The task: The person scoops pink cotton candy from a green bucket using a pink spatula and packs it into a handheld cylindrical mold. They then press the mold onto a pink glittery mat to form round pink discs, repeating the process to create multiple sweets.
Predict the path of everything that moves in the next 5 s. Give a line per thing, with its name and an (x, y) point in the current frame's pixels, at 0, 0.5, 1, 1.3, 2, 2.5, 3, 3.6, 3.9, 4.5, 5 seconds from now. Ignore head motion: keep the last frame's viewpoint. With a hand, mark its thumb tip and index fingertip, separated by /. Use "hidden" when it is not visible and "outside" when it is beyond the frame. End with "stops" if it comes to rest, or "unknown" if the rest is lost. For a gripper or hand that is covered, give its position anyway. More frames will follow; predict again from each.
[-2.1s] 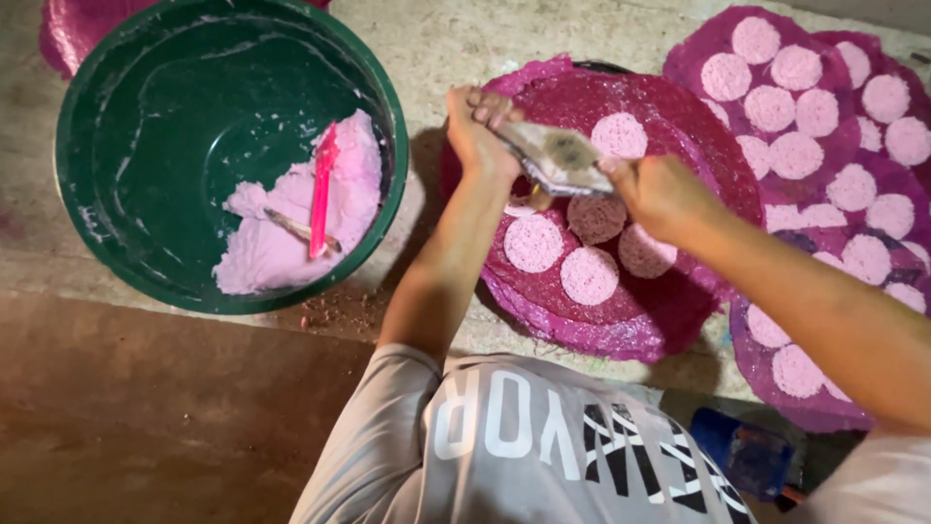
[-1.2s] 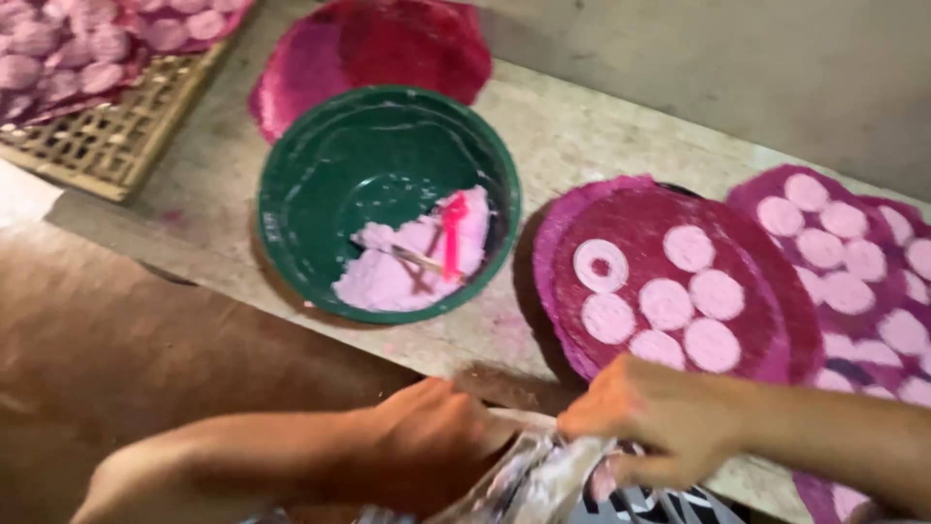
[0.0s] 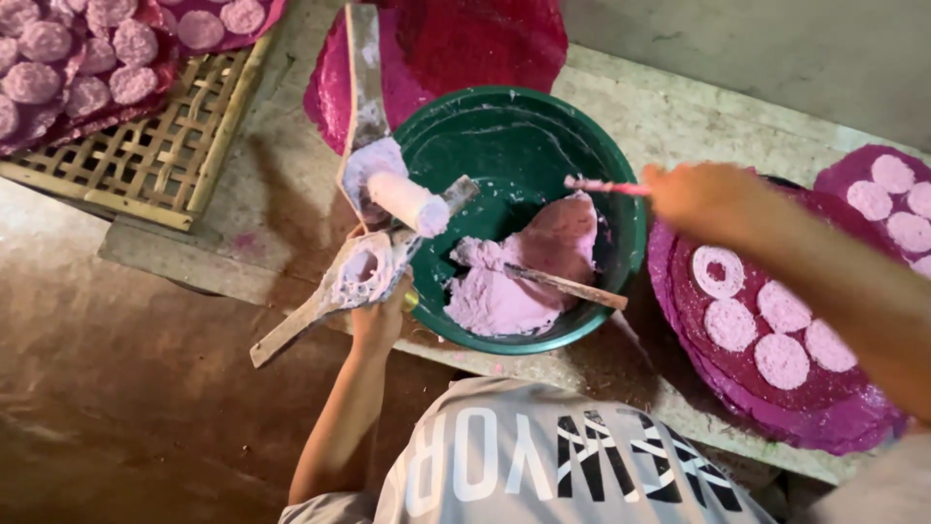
wooden hand press with brass cylinder: (372, 240) (381, 215) (422, 222) (449, 260) (404, 223) (411, 221) (376, 183) (403, 162) (407, 131) (436, 155) (810, 378)
wooden-handled knife: (560, 284) (560, 284) (579, 250) (566, 272) (540, 267) (551, 257) (556, 233) (523, 191) (490, 243) (560, 251) (580, 263)
pink plastic spatula: (611, 189) (639, 204) stops
left hand: (407, 270)/(400, 256) (414, 244)/(406, 223) (420, 245)/(389, 172) (477, 279)/(460, 225) (426, 257)/(392, 186) (436, 256)/(392, 176) (385, 186)/(382, 154) (436, 181)/(425, 151) (430, 169)/(405, 132) (461, 224)/(456, 183) (719, 401)/(741, 348)
right hand: (669, 197)/(674, 190) (560, 259)/(575, 247) (636, 260)/(612, 244) (529, 294)/(495, 264) (599, 288)/(546, 223) (613, 288)/(581, 252) (592, 261)/(568, 217) (540, 221)/(530, 187) (516, 255)/(506, 220) (550, 263)/(543, 206) outside

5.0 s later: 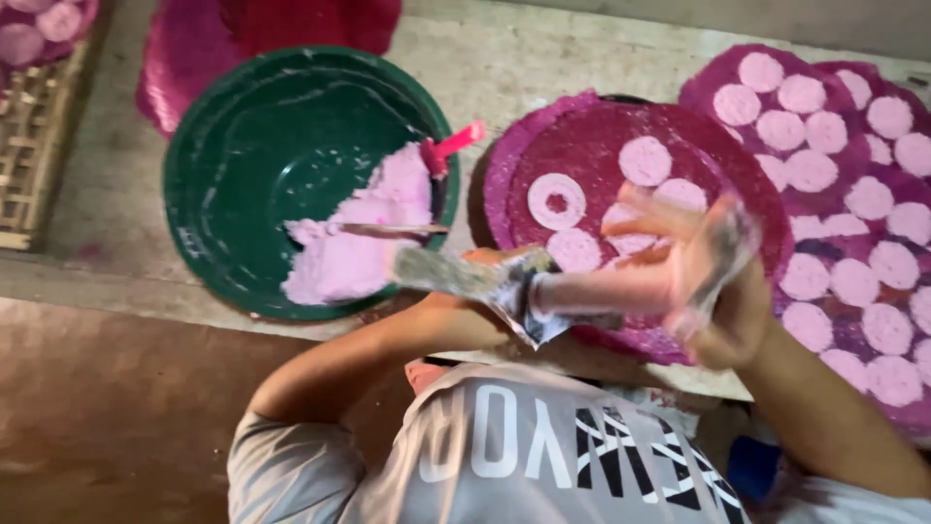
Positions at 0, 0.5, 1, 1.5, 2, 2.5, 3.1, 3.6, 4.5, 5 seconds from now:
wooden hand press with brass cylinder: (575, 291) (604, 266) (591, 173) (561, 158) (581, 171) (660, 190) (744, 255) (745, 263) (774, 266) (768, 260)
white ring mold: (556, 201) (556, 201) (556, 201) (556, 201) (556, 201) (528, 197) (535, 203) (532, 201) (559, 205) (559, 205)
dark red round mesh mat: (626, 211) (626, 211) (626, 211) (626, 211) (626, 211) (626, 211) (626, 211) (626, 211) (602, 219) (628, 177)
stack of magenta mesh mats: (633, 226) (633, 226) (633, 226) (633, 226) (633, 226) (633, 226) (633, 226) (633, 226) (592, 219) (620, 187)
left hand: (528, 333)/(548, 274) (609, 327)/(622, 257) (458, 84)/(512, 81) (447, 80)/(481, 79) (485, 140)/(505, 138) (510, 235)/(509, 220) (520, 251)/(531, 169) (517, 249)/(525, 175) (470, 211)/(467, 192) (533, 264)/(474, 202)
right hand: (675, 302)/(677, 211) (661, 310)/(661, 213) (661, 192)/(624, 237) (622, 174)/(624, 234) (633, 178)/(601, 212) (703, 239)/(626, 222) (763, 320)/(677, 280) (762, 332)/(681, 288) (785, 338)/(719, 287) (791, 325)/(707, 290)

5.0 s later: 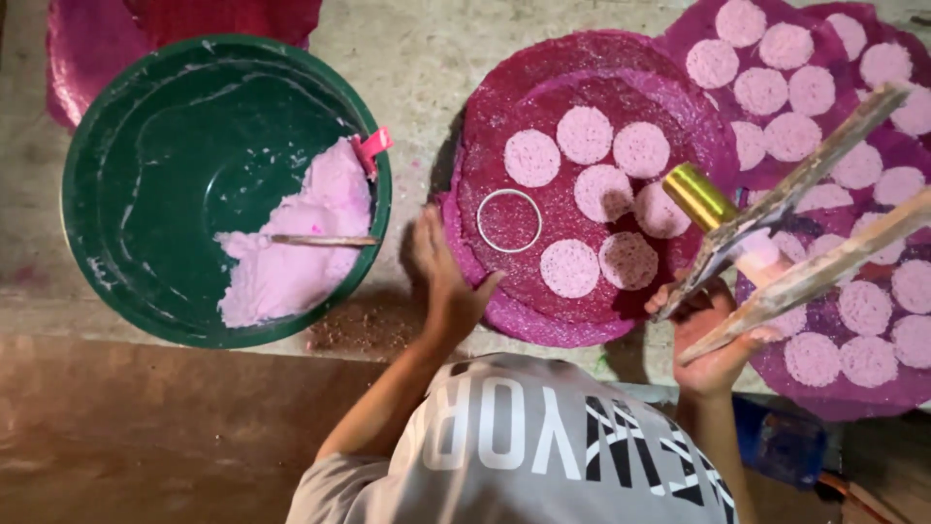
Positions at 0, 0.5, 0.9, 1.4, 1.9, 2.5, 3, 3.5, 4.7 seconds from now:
wooden hand press with brass cylinder: (759, 255) (761, 267) (765, 264) (764, 267) (760, 270) (615, 204) (573, 194) (557, 170) (616, 176)
white ring mold: (509, 220) (509, 220) (509, 220) (509, 220) (548, 229) (545, 228) (545, 228) (545, 228) (551, 234)
dark red round mesh mat: (589, 196) (589, 195) (599, 192) (607, 201) stops
left hand: (502, 267)/(430, 209) (487, 249)/(451, 211) (497, 268)/(508, 242) (484, 270)/(429, 223) (544, 264)/(510, 186) (477, 111)/(534, 114) (455, 119)/(479, 125) (445, 96)/(472, 103) (532, 211)/(510, 151)
right hand: (779, 329)/(693, 283) (775, 346)/(693, 290) (775, 347)/(701, 280) (778, 342)/(703, 289) (771, 347)/(697, 291) (686, 215)/(656, 266) (628, 196)/(653, 263) (610, 189)/(611, 220) (676, 247)/(627, 243)

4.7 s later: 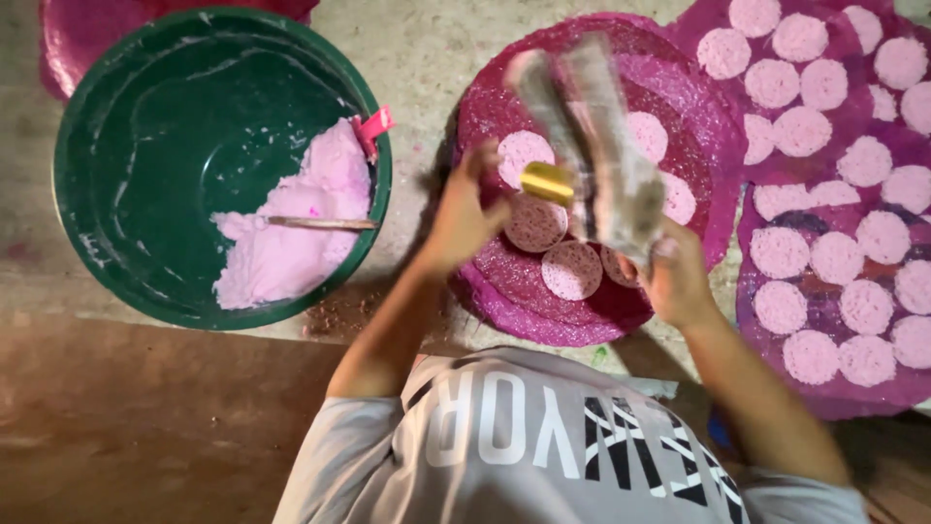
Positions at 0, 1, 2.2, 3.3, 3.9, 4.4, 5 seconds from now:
wooden hand press with brass cylinder: (599, 160) (500, 47) (311, 81) (311, 81) (311, 81) (311, 81) (324, 52)
white ring mold: (534, 220) (402, 308) (367, 296) (367, 296) (367, 296) (367, 296) (373, 273)
dark red round mesh mat: (589, 196) (589, 196) (510, 194) (546, 230) (844, 315) (857, 314) (742, 321)
left hand: (517, 197)/(496, 135) (418, 340)/(381, 279) (416, 217)/(402, 179) (403, 178)/(406, 146) (716, 198)/(749, 172) (588, 178)/(584, 168) (356, 274)/(342, 261)
right hand: (661, 234)/(615, 230) (501, 121)/(515, 101) (644, 208)/(655, 202) (638, 183)/(637, 164) (924, 332)/outside (875, 293)/(902, 266) (331, 109)/(329, 80)

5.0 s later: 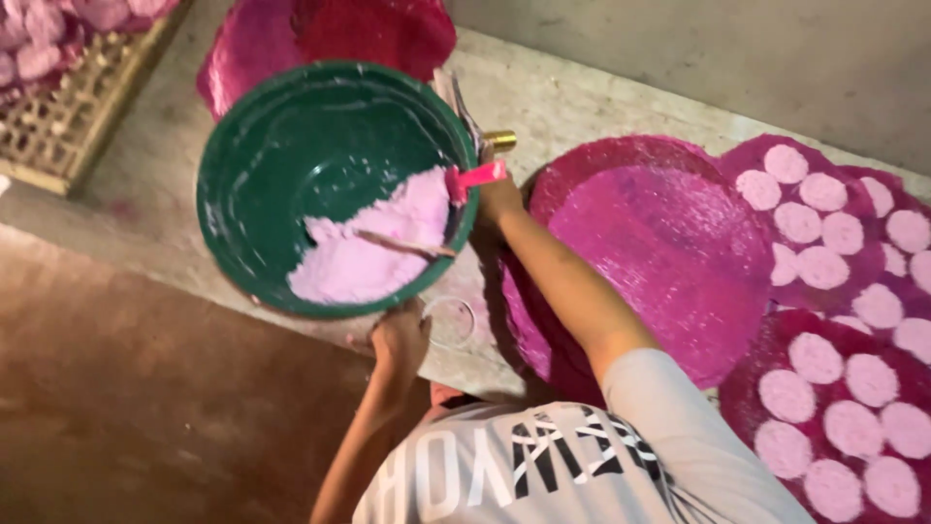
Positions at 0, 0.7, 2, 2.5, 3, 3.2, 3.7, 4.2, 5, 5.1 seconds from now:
wooden hand press with brass cylinder: (471, 134) (677, 148) outside (244, 430) (191, 266) (179, 270) (102, 250) (146, 247) (148, 218) (110, 211)
wooden-handled knife: (403, 245) (403, 245) (403, 245) (403, 245) (403, 245) (343, 250) (394, 230) (355, 217) (337, 221) (306, 199)
white ring mold: (448, 322) (568, 282) (551, 313) stops
left hand: (429, 320)/(419, 305) (546, 262)/(542, 249) (514, 465)/(520, 451) (242, 420)/(258, 383) (225, 324)/(235, 296) (213, 317)/(210, 288) (158, 301)/(142, 264) (186, 304)/(195, 270) (166, 214)/(139, 154) (177, 220)/(155, 176)
right hand: (454, 177)/(458, 155) (664, 193)/(678, 173) outside/(584, 473) (346, 436)/(357, 422) (305, 234)/(292, 170) (347, 262)/(347, 250) (395, 251)/(380, 233) (357, 245)/(343, 209) (341, 232)/(327, 218) (316, 213)/(313, 195)

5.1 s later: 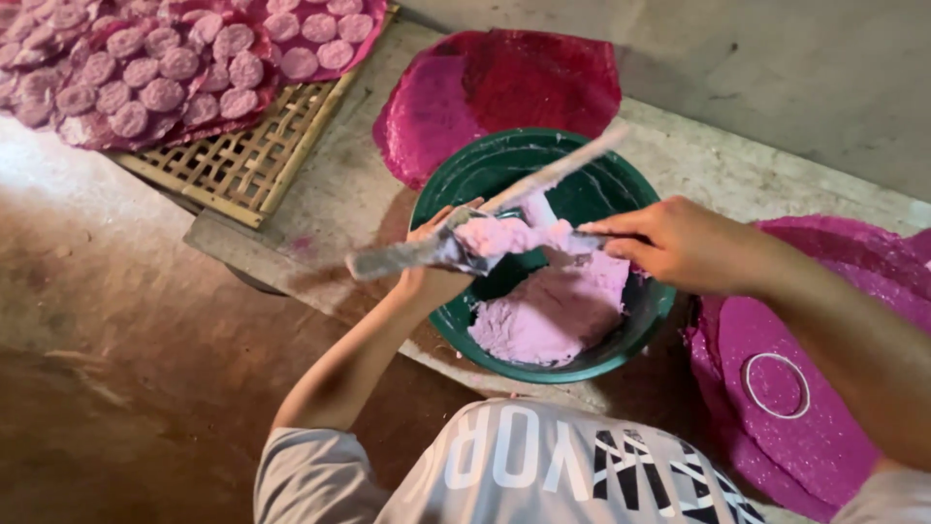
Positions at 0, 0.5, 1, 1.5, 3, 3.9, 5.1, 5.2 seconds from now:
wooden hand press with brass cylinder: (468, 236) (496, 265) (454, 186) (463, 188) (497, 235) (450, 175) (874, 450) (900, 446)
wooden-handled knife: (579, 237) (600, 285) (534, 279) (562, 265) (620, 278) (523, 247) (649, 292) (649, 292)
left hand: (491, 246)/(490, 208) (503, 279)/(504, 257) (464, 207)/(444, 163) (475, 204)/(446, 161) (500, 248)/(490, 187) (472, 200)/(448, 156) (871, 499)/(878, 466) (914, 513)/(922, 489)
right hand: (619, 256)/(603, 236) (556, 301)/(549, 277) (550, 305)/(542, 271) (582, 285)/(569, 252) (567, 273)/(549, 239) (552, 281)/(539, 244) (923, 492)/outside outside

